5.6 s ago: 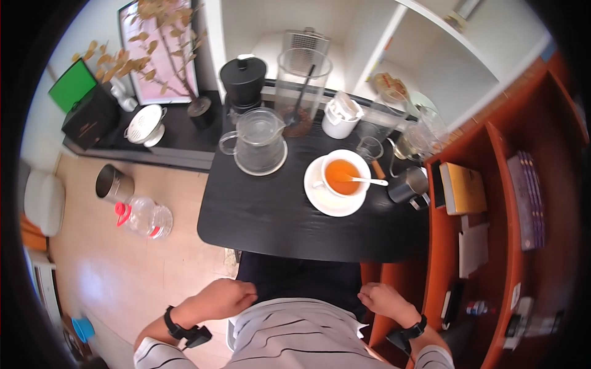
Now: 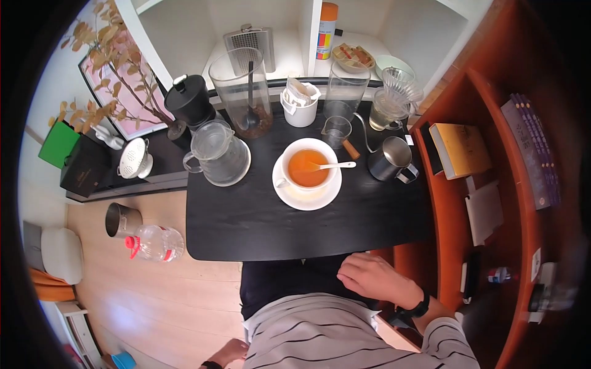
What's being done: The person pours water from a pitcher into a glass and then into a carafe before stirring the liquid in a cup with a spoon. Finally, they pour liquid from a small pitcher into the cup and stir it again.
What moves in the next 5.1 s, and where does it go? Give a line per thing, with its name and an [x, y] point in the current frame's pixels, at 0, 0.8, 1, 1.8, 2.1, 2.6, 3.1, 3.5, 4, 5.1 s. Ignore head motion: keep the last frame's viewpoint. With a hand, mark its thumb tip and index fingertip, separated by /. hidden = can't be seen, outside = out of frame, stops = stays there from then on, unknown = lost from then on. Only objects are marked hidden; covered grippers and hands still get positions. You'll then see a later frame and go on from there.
small white spoon: [332, 166] [328, 158] [327, 160] [312, 155] [315, 157] [322, 167] [326, 155] [307, 167] [314, 171] [328, 156]
right hand: [341, 277]/[345, 274] [351, 157]/[357, 159] [351, 151]/[360, 159] [324, 146]/[320, 144] [332, 144]/[326, 142] [334, 146]/[333, 149] [341, 142]/[341, 142] [326, 157]/[325, 155] [329, 155]/[328, 155] [339, 142]/[340, 143]

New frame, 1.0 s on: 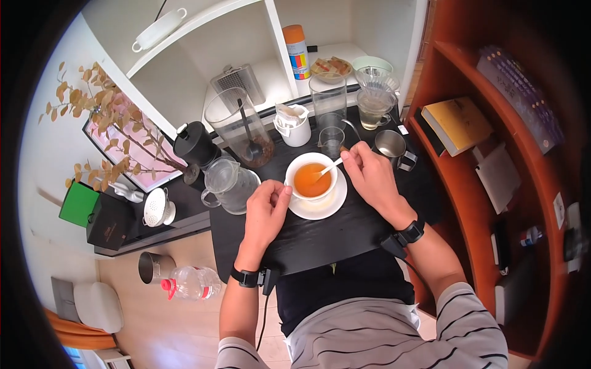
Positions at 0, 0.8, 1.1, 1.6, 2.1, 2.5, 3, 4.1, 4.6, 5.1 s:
small white spoon: [328, 169] [313, 167] [316, 169] [324, 176] [324, 164] [310, 180] [317, 181] [327, 165] [311, 168] [310, 178]
right hand: [343, 155]/[354, 160] [318, 156]/[314, 156] [323, 152]/[319, 153] [325, 153]/[326, 156] [329, 148]/[330, 148] [320, 165]/[319, 164] [322, 162]/[322, 163] [328, 149]/[330, 150] [320, 163]/[320, 160] [317, 168]/[320, 166]

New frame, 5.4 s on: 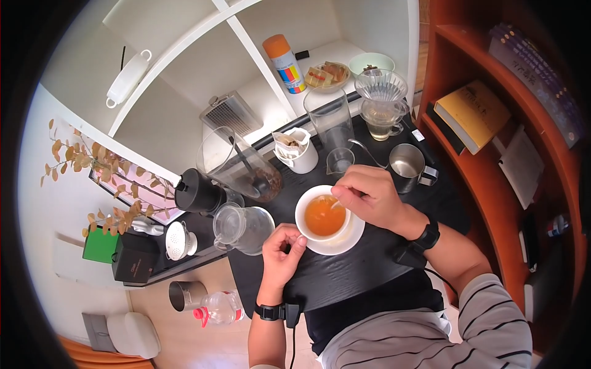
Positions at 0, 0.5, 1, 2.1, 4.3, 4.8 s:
small white spoon: [336, 203] [325, 197] [318, 212] [325, 218] [336, 201] [324, 201]
right hand: [332, 193]/[338, 191] [328, 198]/[332, 195] [325, 212]/[327, 209] [326, 213]/[329, 210] [331, 195]/[337, 192] [327, 204]/[329, 199]

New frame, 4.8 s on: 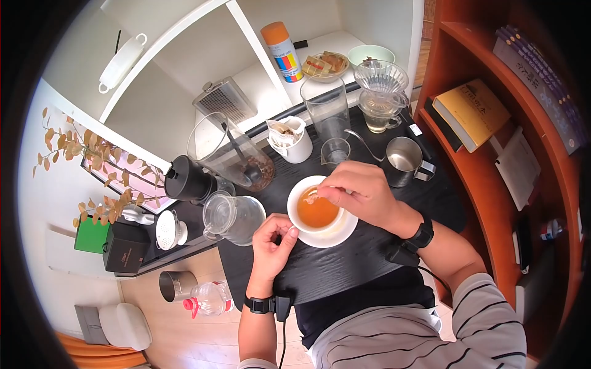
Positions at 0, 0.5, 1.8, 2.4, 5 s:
small white spoon: [318, 192] [313, 196] [318, 206] [313, 206] [315, 188]
right hand: [321, 195]/[323, 190] [318, 201]/[320, 195] [317, 210]/[316, 203] [317, 206]/[320, 201] [320, 193]/[322, 189]

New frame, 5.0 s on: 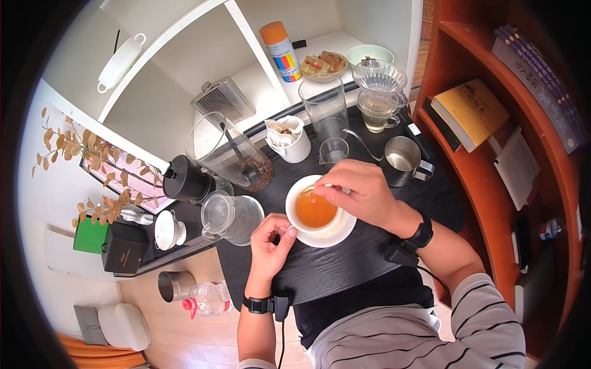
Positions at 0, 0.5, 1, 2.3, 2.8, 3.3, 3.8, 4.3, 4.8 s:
small white spoon: [313, 188] [309, 201] [314, 209] [311, 202] [320, 211] [328, 203] [327, 189] [316, 188] [311, 197]
right hand: [319, 193]/[321, 189] [316, 205]/[316, 199] [316, 207]/[318, 201] [316, 205]/[316, 199] [318, 202]/[321, 198] [322, 191]/[326, 188] [324, 182]/[329, 180] [318, 192]/[321, 188] [316, 201]/[319, 196]

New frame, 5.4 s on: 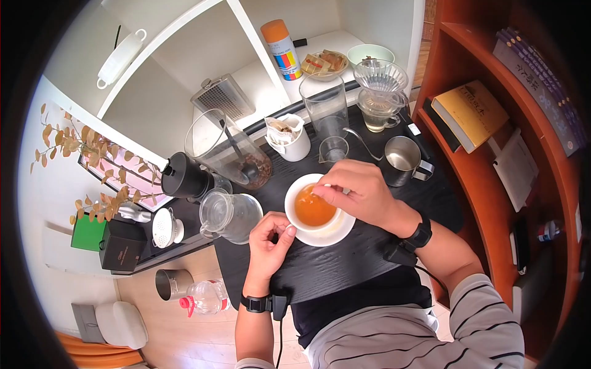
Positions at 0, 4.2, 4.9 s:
small white spoon: [315, 191] [318, 211] [320, 210]

